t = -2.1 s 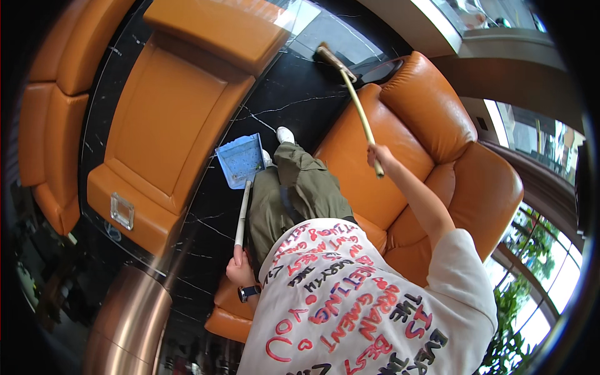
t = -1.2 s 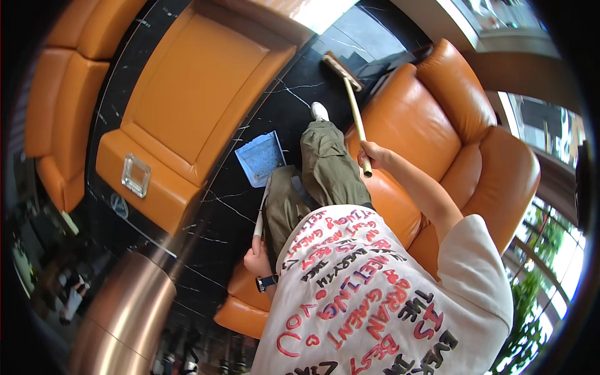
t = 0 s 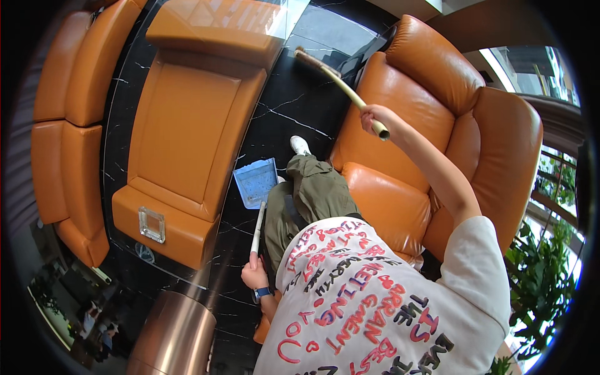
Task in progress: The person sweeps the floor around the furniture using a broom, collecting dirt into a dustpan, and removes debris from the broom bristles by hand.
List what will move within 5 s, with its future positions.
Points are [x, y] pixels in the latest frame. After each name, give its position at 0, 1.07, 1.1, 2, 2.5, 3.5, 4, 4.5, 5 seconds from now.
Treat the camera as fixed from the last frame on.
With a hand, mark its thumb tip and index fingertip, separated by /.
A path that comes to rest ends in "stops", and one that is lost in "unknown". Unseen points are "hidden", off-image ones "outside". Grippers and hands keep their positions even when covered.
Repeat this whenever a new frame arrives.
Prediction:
broom with pale yellow handle: [347, 90] [330, 139] [329, 142] [338, 158] [354, 83] [319, 162] [283, 219] [302, 227] [307, 177]
blue dustpan with white handle: [257, 187] [265, 189] [264, 189] [255, 199] [257, 200] [254, 218] [243, 237] [249, 243] [247, 240]
left hand: [259, 259]/[256, 264] [255, 259]/[251, 265] [255, 258]/[251, 264] [257, 255]/[252, 261] [269, 277]/[267, 281] [249, 282]/[245, 286] [239, 285]/[236, 288] [244, 295]/[241, 298] [254, 300]/[251, 303]
right hand: [358, 112]/[366, 113] [349, 182]/[354, 190] [349, 186]/[354, 193] [369, 210]/[371, 213] [364, 100]/[367, 105] [316, 199]/[318, 204] [279, 254]/[281, 255] [319, 244]/[324, 245] [312, 197]/[314, 201]

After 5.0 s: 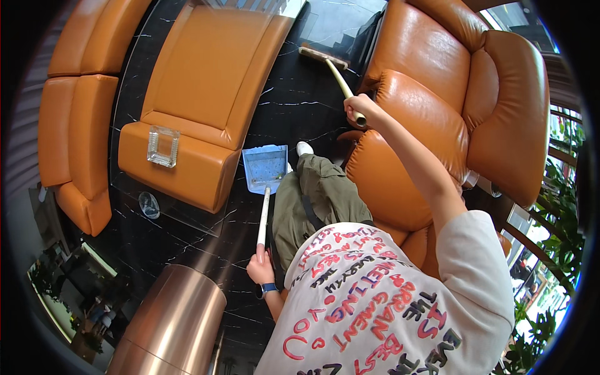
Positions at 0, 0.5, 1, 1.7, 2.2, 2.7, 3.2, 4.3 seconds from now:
broom with pale yellow handle: [341, 82] [331, 106] [324, 189] [340, 162] [340, 140] [312, 184] [296, 239] [310, 113]
blue dustpan with white handle: [266, 174] [266, 191] [257, 210] [252, 208] [263, 191] [252, 210] [239, 230] [250, 226]
left hand: [267, 253]/[263, 258] [262, 267]/[258, 272] [237, 267]/[233, 269] [230, 256]/[226, 259] [232, 259]/[227, 261] [220, 263]/[216, 265] [215, 269]/[211, 271] [246, 303]/[243, 306]
right hand: [347, 108]/[350, 110] [337, 143]/[339, 151] [339, 240]/[346, 243] [339, 209]/[340, 211] [338, 180]/[335, 185] [311, 226]/[312, 231] [308, 279]/[310, 284] [304, 148]/[304, 155]

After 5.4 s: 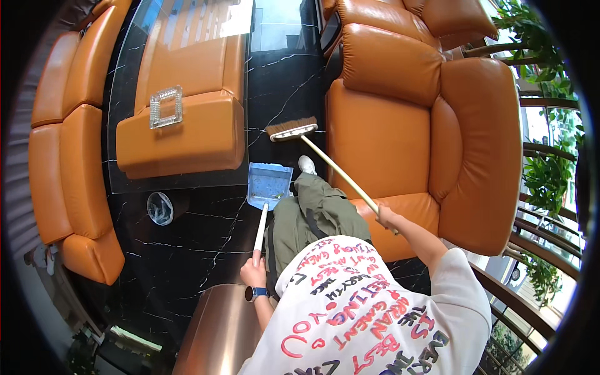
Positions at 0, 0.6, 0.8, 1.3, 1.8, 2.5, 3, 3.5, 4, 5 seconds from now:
broom with pale yellow handle: [339, 172] [342, 144] [336, 138] [326, 173] [313, 208] [299, 242] [326, 227] [308, 226] [277, 261] [271, 231]
blue dustpan with white handle: [268, 191] [276, 191] [277, 194] [254, 219] [248, 227] [244, 230] [242, 242] [237, 247] [237, 250] [237, 264]
left hand: [265, 259]/[260, 264] [273, 259]/[267, 265] [275, 267]/[273, 273] [245, 269]/[240, 266] [243, 246]/[241, 246] [241, 252]/[239, 251] [238, 274]/[235, 272] [237, 265]/[237, 266] [247, 270]/[245, 270] [239, 279]/[241, 280]
right hand: [377, 211]/[379, 207] [366, 184]/[371, 188] [356, 179]/[361, 184] [346, 216]/[351, 220] [339, 245]/[344, 248] [343, 270]/[345, 267] [363, 258]/[365, 256] [334, 262]/[339, 257] [313, 277]/[316, 273] [300, 260]/[303, 253]

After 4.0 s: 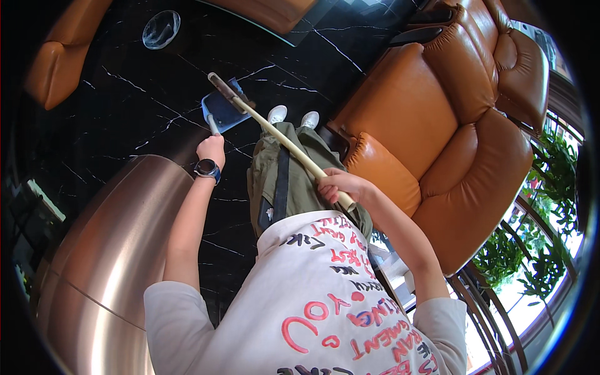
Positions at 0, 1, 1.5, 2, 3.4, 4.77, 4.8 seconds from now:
broom with pale yellow handle: [284, 141] [290, 107] [269, 147] [316, 144] [344, 141] [270, 190] [271, 188]
blue dustpan with white handle: [223, 112] [211, 128] [212, 129] [217, 132] [210, 149] [160, 176] [159, 174]
left hand: [218, 143]/[216, 141] [201, 148]/[203, 152] [215, 146]/[217, 147] [207, 157]/[203, 158] [201, 233]/[205, 237] [158, 238]/[160, 236] [158, 238]/[160, 237]
right hand: [318, 185]/[322, 182] [302, 159]/[309, 154] [298, 191]/[303, 186] [349, 201]/[353, 195] [332, 188]/[335, 193] [319, 247]/[321, 242] [320, 245]/[322, 240]

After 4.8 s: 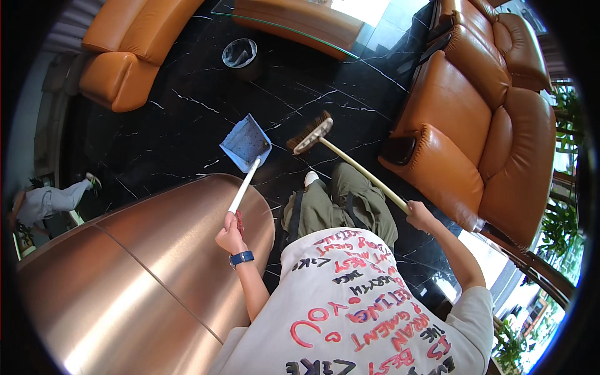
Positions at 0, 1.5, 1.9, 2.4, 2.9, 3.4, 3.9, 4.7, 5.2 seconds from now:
broom with pale yellow handle: [356, 166] [319, 41] [343, 75] [358, 92] [344, 93] [355, 146] [377, 183] [396, 187] [389, 167]
blue dustpan with white handle: [248, 148] [266, 106] [257, 108] [251, 129] [263, 158] [254, 185] [275, 198] [309, 212] [314, 219]
left hand: [233, 218]/[235, 219] [269, 181]/[267, 183] [258, 191]/[255, 192] [252, 205]/[253, 205] [266, 236]/[270, 242] [277, 254]/[282, 261] [283, 273]/[287, 278] [298, 279]/[297, 286] [299, 259]/[294, 261]
right hand: [410, 218]/[411, 213] [370, 46]/[375, 45] [399, 101]/[401, 102] [412, 131]/[413, 129] [357, 112]/[364, 121] [386, 180]/[395, 186] [421, 217]/[426, 216] [425, 233]/[429, 238] [392, 207]/[397, 212]

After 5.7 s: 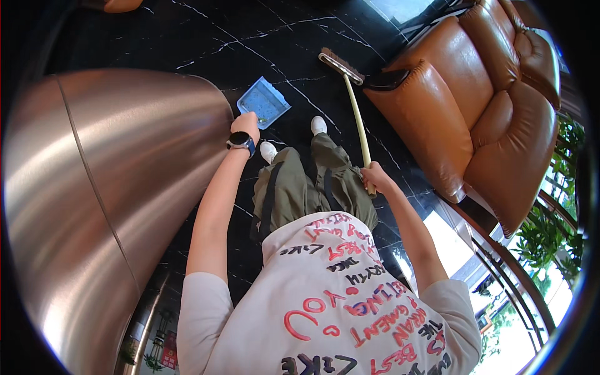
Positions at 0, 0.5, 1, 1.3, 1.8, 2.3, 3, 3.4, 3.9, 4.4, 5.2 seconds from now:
broom with pale yellow handle: [359, 120] [336, 130] [306, 143] [331, 147] [331, 121] [292, 140] [289, 124] [282, 135] [317, 143] [381, 140] [378, 118]
blue dustpan with white handle: [262, 105] [262, 105] [265, 108] [262, 114] [254, 123] [252, 123] [249, 124] [248, 125] [245, 126] [246, 113] [259, 117]
left hand: [256, 119]/[251, 124] [248, 112]/[243, 115] [261, 115]/[256, 118] [246, 123]/[241, 128] [239, 128]/[234, 132] [248, 129]/[245, 131] [249, 142]/[245, 141] [240, 140]/[237, 143] [235, 146]/[231, 150] [220, 166]/[216, 177] [245, 222]/[250, 236]
right hand: [360, 170]/[364, 176] [333, 181]/[337, 184] [341, 196]/[343, 191] [367, 205]/[369, 200] [336, 167]/[341, 166] [325, 179]/[326, 178] [319, 173]/[322, 167] [310, 179]/[314, 177] [375, 183]/[366, 182] [410, 171]/[407, 173] [405, 157]/[408, 156]

